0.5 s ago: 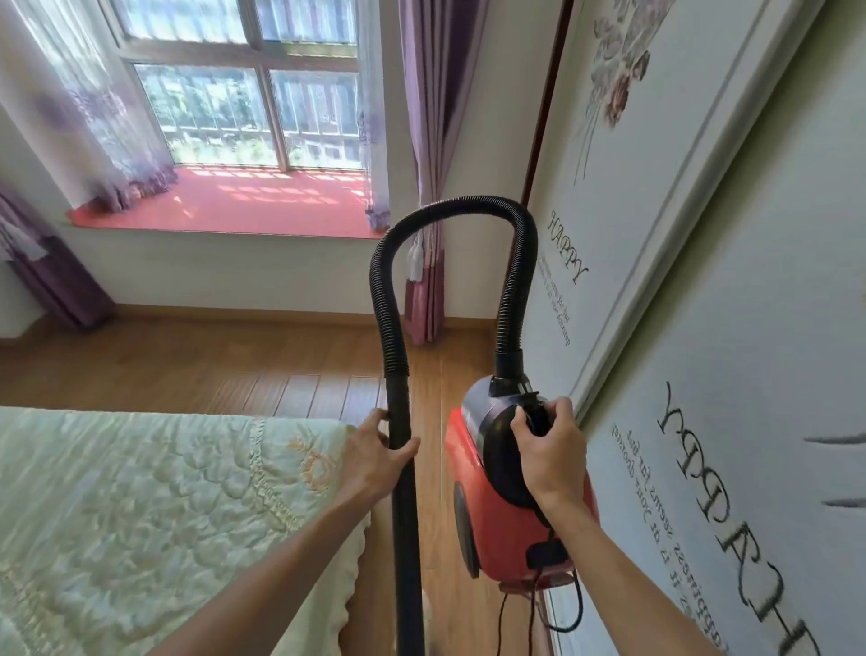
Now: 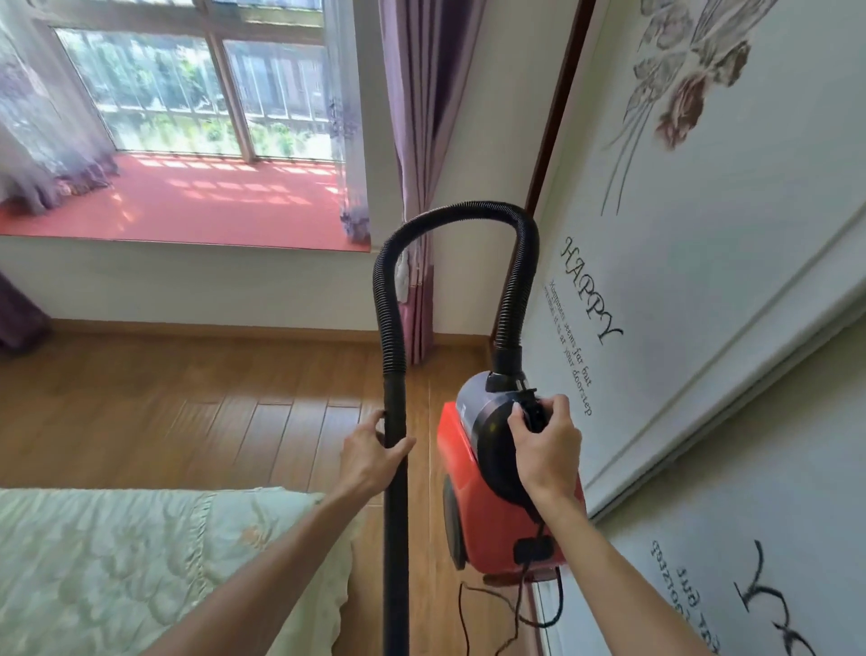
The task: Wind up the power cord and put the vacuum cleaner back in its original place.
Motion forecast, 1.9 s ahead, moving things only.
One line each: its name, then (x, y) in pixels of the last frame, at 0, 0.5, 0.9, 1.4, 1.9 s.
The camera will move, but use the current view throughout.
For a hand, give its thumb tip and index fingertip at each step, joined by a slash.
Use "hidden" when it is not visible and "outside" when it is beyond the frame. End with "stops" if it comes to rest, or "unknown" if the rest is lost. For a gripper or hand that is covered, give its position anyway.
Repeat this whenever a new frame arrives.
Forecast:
red canister vacuum cleaner: (503, 480) (499, 368) (492, 333) (464, 357) (452, 393)
black vacuum hose with wand: (395, 408) (419, 324) (427, 310) (424, 348) (418, 388)
left hand: (414, 433)/(392, 410) (434, 341)/(416, 329) (440, 324)/(425, 318) (432, 360)/(421, 354) (426, 397)/(415, 390)
right hand: (518, 405)/(532, 408) (508, 319)/(518, 320) (499, 304)/(507, 306) (477, 334)/(484, 336) (462, 372)/(468, 375)

